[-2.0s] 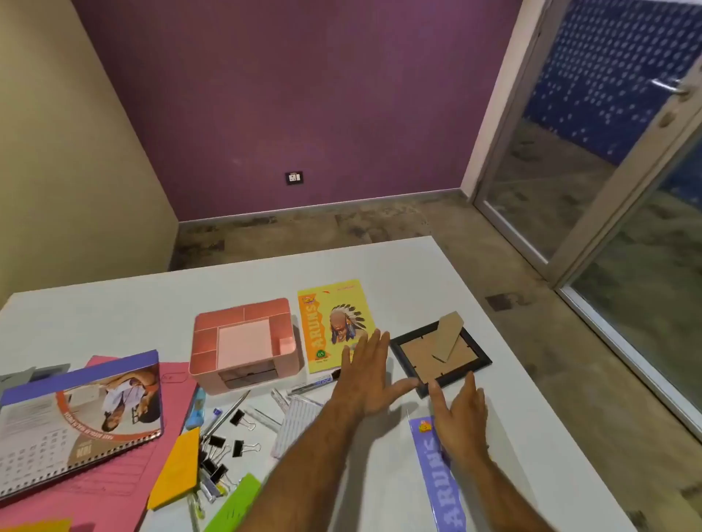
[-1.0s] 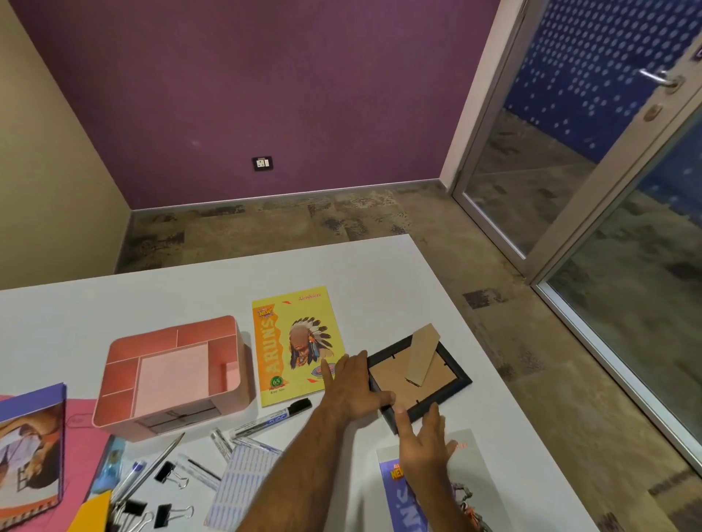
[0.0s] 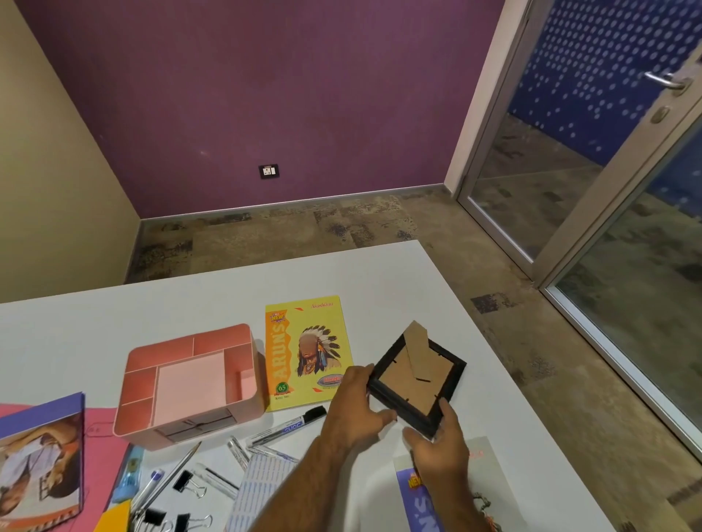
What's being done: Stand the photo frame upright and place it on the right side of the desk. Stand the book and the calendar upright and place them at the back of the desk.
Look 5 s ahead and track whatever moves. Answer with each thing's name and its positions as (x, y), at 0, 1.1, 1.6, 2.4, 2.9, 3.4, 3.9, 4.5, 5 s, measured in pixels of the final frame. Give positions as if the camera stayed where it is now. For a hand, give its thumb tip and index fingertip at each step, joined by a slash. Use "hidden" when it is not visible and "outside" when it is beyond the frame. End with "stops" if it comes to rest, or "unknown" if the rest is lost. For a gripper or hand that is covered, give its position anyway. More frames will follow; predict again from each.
black photo frame: (417, 378) (420, 408) (416, 388) (416, 263) (411, 255) stops
yellow notebook with headdress picture: (308, 351) (308, 351) (308, 351) (308, 351) (308, 351) (308, 351) (308, 351) (310, 346) (326, 345)
left hand: (399, 411)/(382, 371) (388, 354)/(378, 352) (387, 343)/(381, 339) (373, 344)/(359, 320) (375, 351)/(358, 330) (375, 349)/(358, 328) (366, 334)/(355, 314) (326, 347)/(289, 334) (306, 344)/(295, 330)
right hand: (402, 426)/(437, 405) (429, 403)/(421, 391) (423, 389)/(421, 374) (421, 263)/(424, 258) (416, 255)/(420, 253) (416, 258)/(418, 255) (422, 279)/(446, 284) (338, 368)/(349, 356) (354, 372)/(364, 361)

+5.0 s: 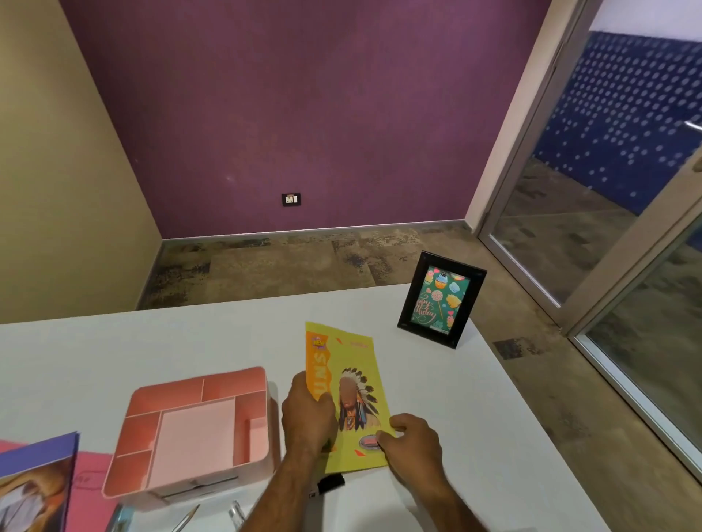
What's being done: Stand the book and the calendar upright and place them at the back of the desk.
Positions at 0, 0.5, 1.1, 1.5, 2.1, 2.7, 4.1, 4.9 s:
yellow notebook with headdress picture: (347, 397) (346, 436) outside outside (271, 493) (282, 528) hidden hidden
left hand: (326, 395)/(314, 377) (309, 439)/(307, 418) outside outside outside outside outside (10, 349)/(9, 338)
right hand: (377, 432)/(389, 419) (411, 509)/(437, 486) outside outside/(500, 520) outside outside outside (99, 365)/(128, 356)

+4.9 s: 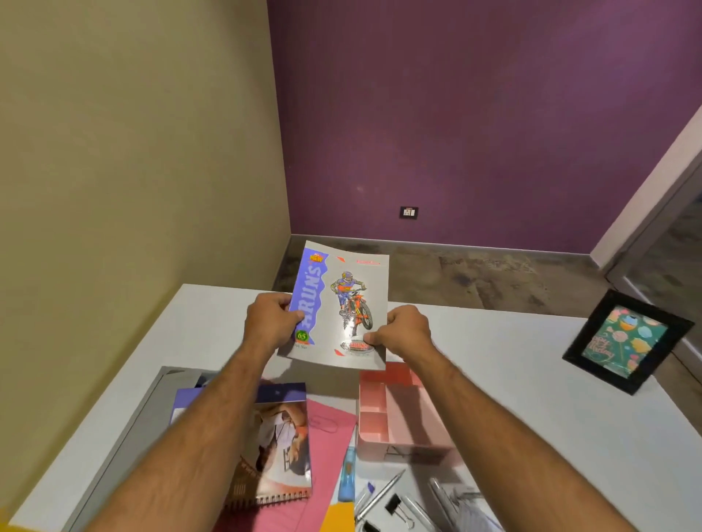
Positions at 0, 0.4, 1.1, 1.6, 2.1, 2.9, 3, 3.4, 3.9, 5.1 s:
grey notebook with motorbike picture: (340, 306) (334, 304) (322, 319) (315, 321) (287, 353) stops
spiral desk calendar: (254, 444) (254, 444) (254, 444) (254, 444) (241, 447) (250, 417) (255, 420) (272, 437) (261, 391) (299, 443)
left hand: (303, 312)/(296, 303) (305, 321)/(294, 318) (300, 340)/(289, 339) (287, 331)/(273, 322) (202, 402)/(179, 406) (190, 409)/(177, 412) (194, 402)/(191, 406) (223, 409)/(220, 410) (290, 468)/(282, 432) (242, 395)/(248, 391)
right hand: (362, 337)/(380, 334) (350, 338)/(372, 335) (346, 360)/(359, 348) (342, 325)/(354, 319) (282, 442)/(299, 428) (299, 437)/(310, 432) (302, 425)/(315, 413) (315, 393)/(348, 375) (294, 398)/(298, 394) (305, 396)/(321, 371)

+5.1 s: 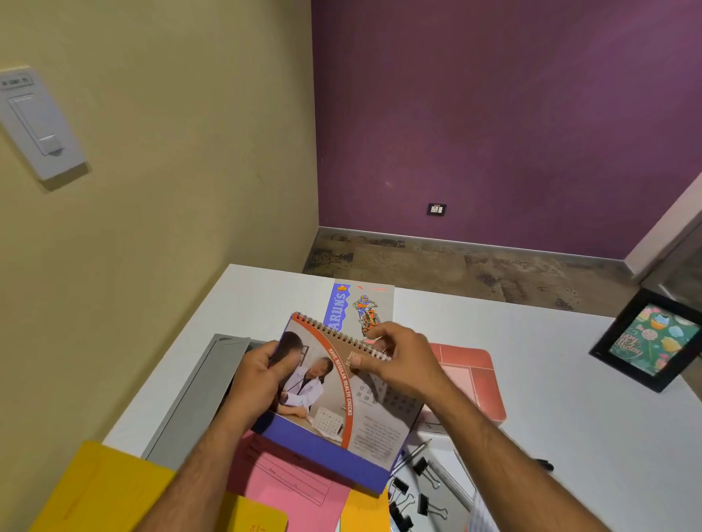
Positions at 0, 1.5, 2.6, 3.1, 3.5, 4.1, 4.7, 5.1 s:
spiral desk calendar: (342, 400) (324, 378) (307, 348) (288, 331) (263, 281) stops
left hand: (296, 354)/(301, 352) (265, 352)/(277, 353) (242, 363)/(235, 358) (230, 353)/(234, 351) (214, 299)/(213, 295) (220, 301)/(215, 297) (229, 301)/(223, 296) (225, 303)/(212, 294)
right hand: (353, 356)/(366, 338) (381, 380)/(399, 378) (362, 356)/(359, 353) (347, 327)/(343, 323) (318, 278)/(317, 277) (301, 272)/(302, 268) (307, 273)/(307, 268) (320, 274)/(325, 260)

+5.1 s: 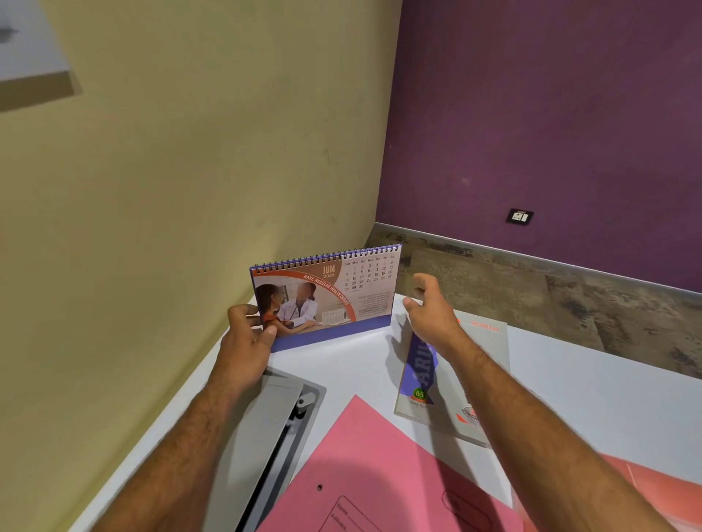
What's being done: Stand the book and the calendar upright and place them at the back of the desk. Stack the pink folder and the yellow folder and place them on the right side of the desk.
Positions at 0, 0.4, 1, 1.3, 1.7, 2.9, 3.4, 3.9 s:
pink folder: (378, 483) (378, 483) (362, 524) (363, 511) (361, 410) (513, 529) outside outside
left hand: (273, 326)/(255, 309) (288, 381)/(276, 369) outside/(285, 496) (286, 529)/(289, 514) (247, 514)/(249, 491) outside outside outside
right hand: (409, 297)/(416, 276) (449, 352)/(458, 333) outside outside outside outside outside outside

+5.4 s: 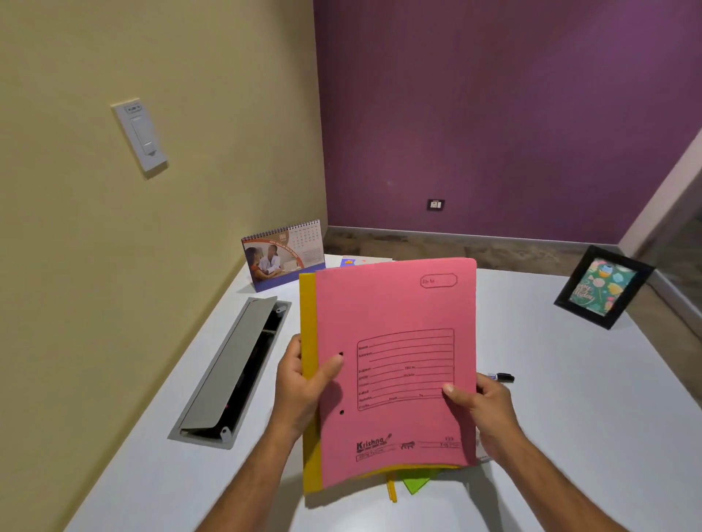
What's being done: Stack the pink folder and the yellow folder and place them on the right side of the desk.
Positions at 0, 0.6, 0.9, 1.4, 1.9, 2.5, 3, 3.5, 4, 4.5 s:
pink folder: (397, 371) (462, 418) (476, 417) (492, 425) (495, 430) (564, 354) (571, 310) (529, 303) (521, 308) (515, 310)
yellow folder: (309, 378) (356, 403) (417, 329) (463, 352) (479, 361) (636, 358) (625, 303) (564, 298) (552, 306) (551, 310)
left hand: (343, 356)/(329, 341) (397, 398)/(387, 374) (425, 405)/(402, 370) (439, 423)/(414, 384) (407, 441)/(413, 411) (504, 369)/(494, 347) (518, 316)/(513, 307) (493, 304)/(486, 295) (493, 321)/(467, 290) (495, 331)/(469, 298)
right hand: (445, 391)/(447, 376) (497, 453)/(508, 416) (526, 459)/(523, 429) (523, 468)/(533, 445) (520, 482)/(526, 465) (620, 409)/(617, 391) (620, 342)/(615, 331) (568, 326)/(562, 320) (558, 329)/(554, 325) (555, 328)/(562, 330)

